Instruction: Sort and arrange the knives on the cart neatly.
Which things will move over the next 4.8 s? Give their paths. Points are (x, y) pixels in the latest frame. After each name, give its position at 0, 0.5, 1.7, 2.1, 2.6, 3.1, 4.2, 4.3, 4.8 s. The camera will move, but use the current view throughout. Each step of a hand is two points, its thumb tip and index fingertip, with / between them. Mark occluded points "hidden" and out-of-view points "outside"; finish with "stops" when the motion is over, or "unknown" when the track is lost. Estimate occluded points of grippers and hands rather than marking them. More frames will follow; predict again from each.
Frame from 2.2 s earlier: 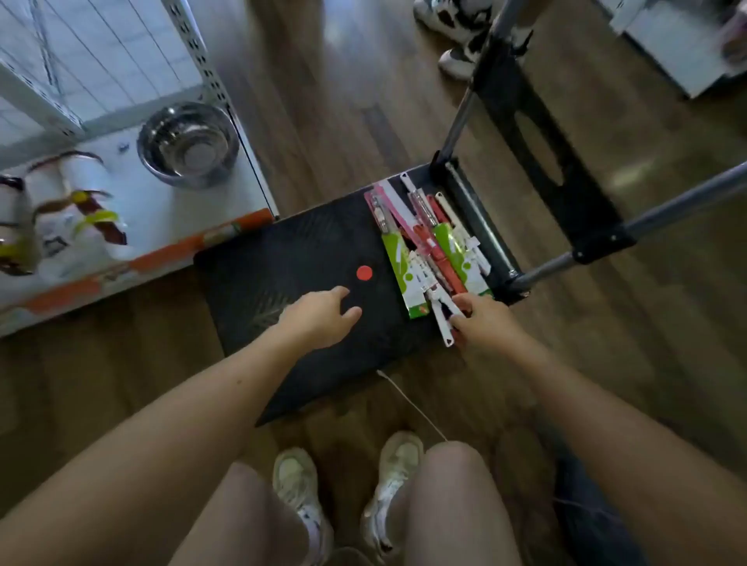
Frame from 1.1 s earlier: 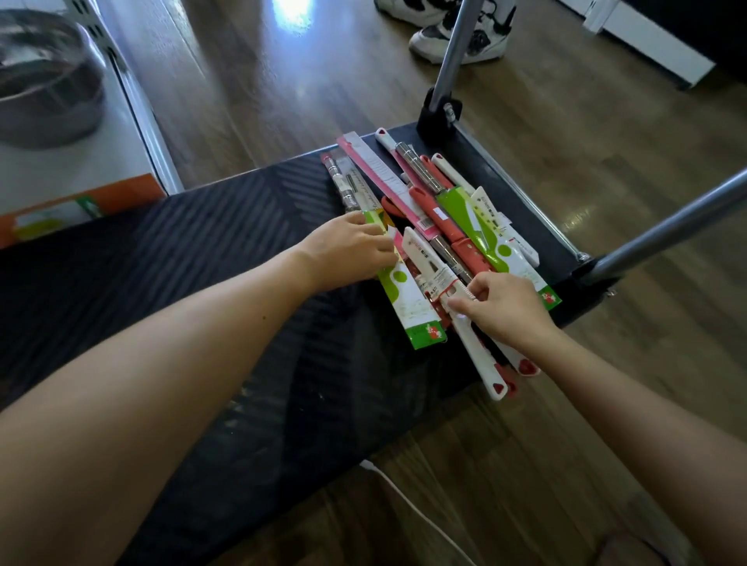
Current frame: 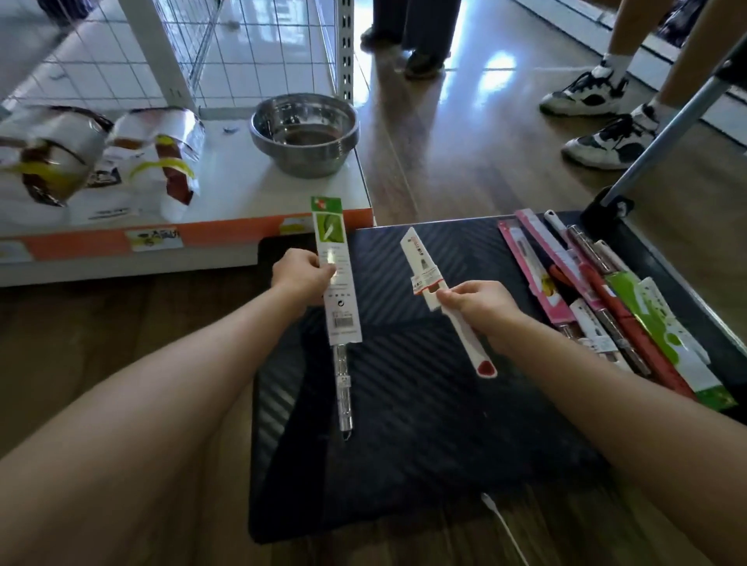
steel-handled knife in green sleeve: (340, 313) (296, 359) (296, 352) stops
white sheathed knife: (446, 302) (407, 322) (375, 349) stops
white sheathed knife: (607, 348) (607, 348) (619, 384) (618, 382) (614, 373) (546, 335) (378, 345) stops
steel-handled knife in pink sleeve: (549, 298) (549, 298) (549, 298) (549, 298) (514, 312) (469, 330) stops
left hand: (335, 263)/(334, 271) (297, 303)/(290, 315) (496, 328)/(490, 326) (589, 356)/(589, 332) (564, 372)/(548, 348) (483, 381)/(502, 375) (363, 300)/(368, 281) (389, 300)/(394, 282) (599, 373)/(622, 349)
right hand: (435, 288)/(436, 298) (401, 313)/(409, 314) (607, 357)/(616, 369) (608, 371)/(642, 392) (596, 372)/(628, 390) (542, 325)/(534, 338) (425, 339)/(415, 337) (463, 333)/(453, 333) (676, 353)/(673, 351)

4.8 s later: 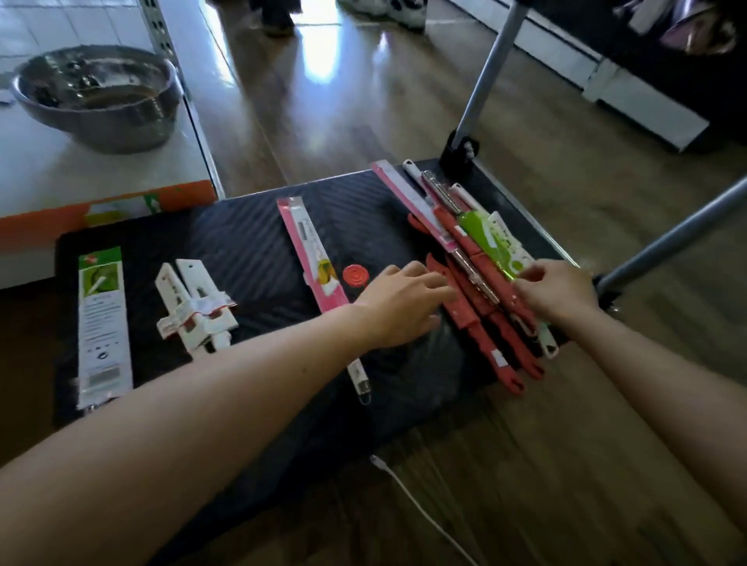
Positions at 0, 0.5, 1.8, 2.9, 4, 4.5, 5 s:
steel-handled knife in pink sleeve: (440, 236) (440, 236) (440, 236) (441, 234) (400, 224) (290, 305) (288, 306)
red sheathed knife: (473, 324) (470, 326) (412, 289) stops
red sheathed knife: (500, 321) (498, 318) (400, 311) (391, 304) stops
left hand: (447, 312)/(466, 283) (476, 351)/(508, 331) (342, 272)/(355, 245) (396, 318)/(424, 296) (329, 276)/(345, 239) (246, 287)/(253, 244) (281, 299)/(293, 256)
right hand: (514, 277)/(514, 276) (502, 303)/(517, 298) (412, 247)/(385, 248) (461, 253)/(472, 239) (395, 241)/(409, 245) (287, 330)/(305, 332) (321, 293)/(329, 303)

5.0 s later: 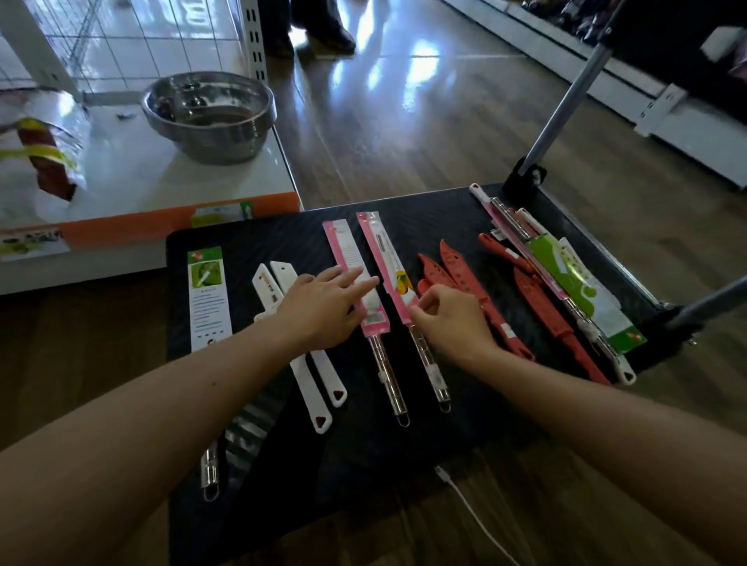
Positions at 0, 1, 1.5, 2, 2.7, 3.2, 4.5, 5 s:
steel-handled knife in green sleeve: (563, 272) (563, 272) (563, 272) (563, 272) (563, 272) (563, 272) (563, 272) (536, 260)
red sheathed knife: (563, 330) (580, 329) (578, 332) (580, 293) (509, 284) (501, 283) (481, 298) (481, 298)
red sheathed knife: (516, 259) (542, 264) (536, 274) (530, 240) (424, 260) (465, 308) (465, 298) (465, 298)
left hand: (370, 303)/(381, 265) (513, 257)/(517, 235) (510, 261)/(506, 251) (509, 206)/(509, 205) (422, 269)/(421, 271) (485, 332)/(455, 307) (498, 245)/(493, 230) (492, 226)/(508, 216)
right hand: (408, 302)/(414, 311) (570, 339)/(585, 345) (567, 349)/(597, 359) (556, 283)/(566, 301) (498, 287)/(508, 297) (516, 300)/(528, 298) (575, 315)/(583, 300) (563, 315)/(579, 307)

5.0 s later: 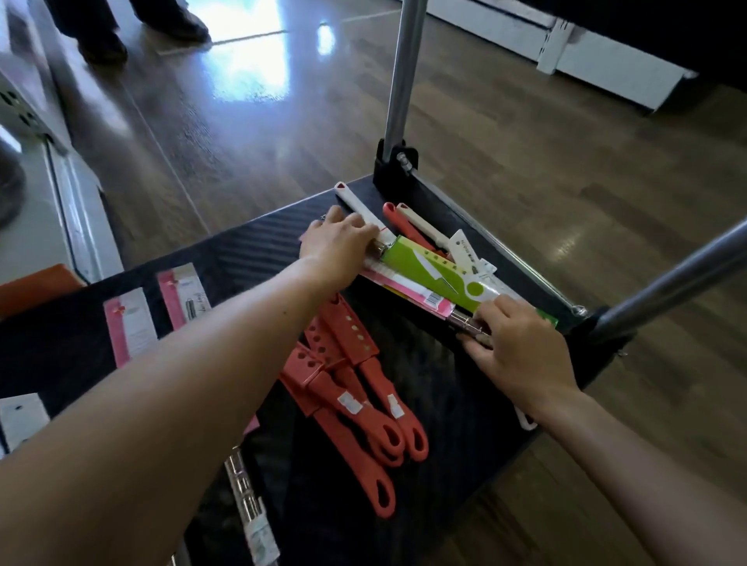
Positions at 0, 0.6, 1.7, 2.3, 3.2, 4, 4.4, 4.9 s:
steel-handled knife in green sleeve: (427, 268) (387, 253) (34, 384) outside outside outside stops
white sheathed knife: (487, 306) (487, 306) (487, 306) (487, 306) (487, 306) (487, 306) (487, 306) (511, 333)
steel-handled knife in pink sleeve: (432, 303) (412, 298) (174, 364) (161, 422) (148, 406) stops
left hand: (356, 242)/(377, 222) (304, 264)/(308, 252) (38, 455)/(56, 453) outside/(13, 509) outside (81, 402)/(67, 380) (214, 351)/(206, 335) (368, 253)/(377, 226)
right hand: (462, 347)/(478, 333) (416, 330)/(439, 335) (132, 411)/(169, 415) (116, 458)/(171, 446) outside/(32, 491) (227, 414)/(242, 387) (409, 311)/(414, 292) (459, 333)/(520, 339)

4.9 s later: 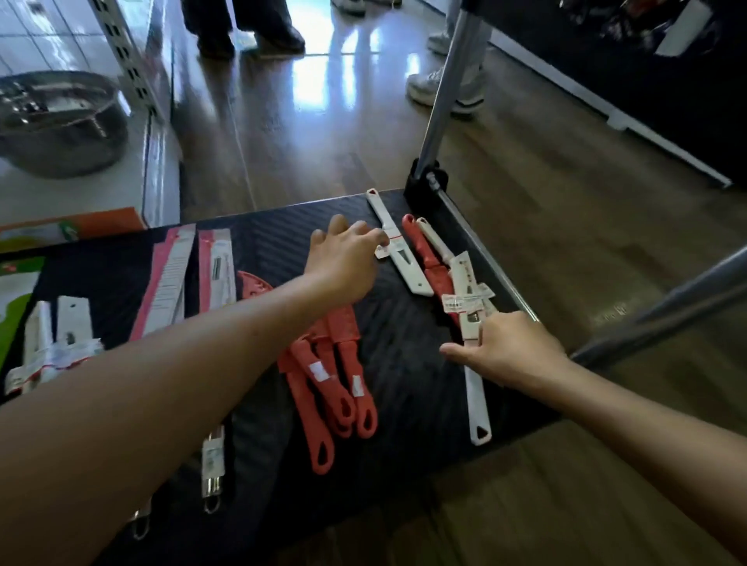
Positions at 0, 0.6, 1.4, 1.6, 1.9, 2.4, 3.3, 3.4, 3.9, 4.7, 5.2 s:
white sheathed knife: (399, 245) (396, 253) (324, 278) (289, 286) (212, 286) outside (34, 393) (33, 395) (53, 371) stops
white sheathed knife: (472, 344) (464, 325) (378, 305) (333, 291) (263, 281) (89, 351) (88, 386) (95, 386) (94, 364) stops
white sheathed knife: (453, 266) (453, 266) (453, 266) (453, 266) (453, 266) (453, 266) (453, 266) (453, 266) (453, 266) (467, 284) (463, 280)
red sheathed knife: (437, 272) (437, 272) (437, 272) (437, 272) (437, 272) (437, 272) (437, 272) (437, 272) (437, 272) (437, 272) (428, 285)
left hand: (372, 252)/(388, 231) (382, 230)/(397, 213) (288, 271)/(294, 265) (270, 294)/(264, 296) (217, 293)/(219, 308) outside (19, 410)/(6, 396) (21, 413)/outside (82, 348)/(77, 308) (402, 263)/(415, 240) (404, 274)/(426, 251)
right hand: (433, 339)/(486, 356) (449, 349)/(480, 369) (362, 321)/(385, 349) (310, 310)/(334, 342) (241, 297)/(265, 335) (54, 376)/(87, 413) (47, 423)/(86, 432) (61, 418)/(98, 427) (96, 366)/(117, 379) (488, 292)/(498, 298) (474, 289)/(488, 299)

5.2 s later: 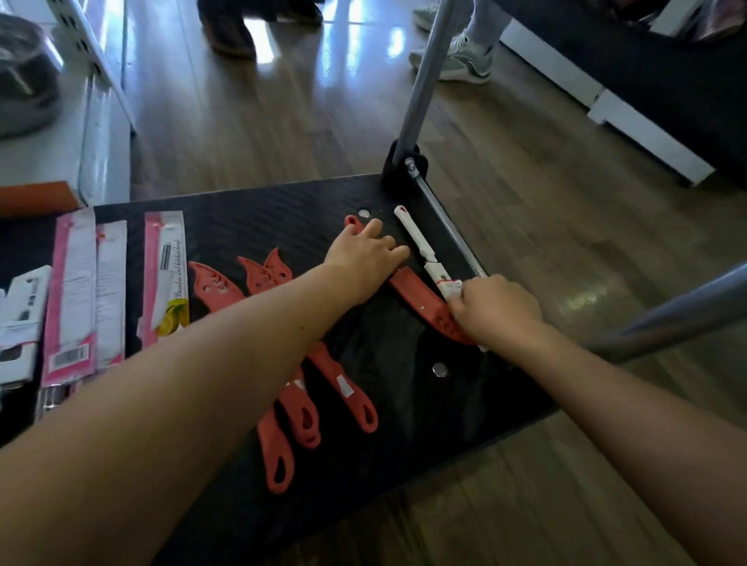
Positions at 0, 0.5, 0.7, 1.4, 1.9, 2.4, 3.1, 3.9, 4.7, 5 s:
white sheathed knife: (441, 275) (445, 288) (449, 285) (415, 293) (390, 282) (378, 241) (143, 316) outside outside outside
red sheathed knife: (404, 280) (368, 282) (363, 283) (314, 270) (231, 330) (261, 340) (255, 334) stops
left hand: (379, 268)/(404, 243) (345, 260)/(368, 239) (334, 257)/(357, 234) (267, 269)/(284, 241) (239, 344)/(220, 358) (277, 355)/(276, 369) (60, 350)/(100, 347) outside outside outside
right hand: (453, 286)/(465, 296) (412, 237)/(388, 232) (432, 247)/(395, 226) (411, 255)/(375, 238) (396, 260)/(389, 238) (394, 259)/(412, 242) (124, 316)/(173, 334) outside outside outside

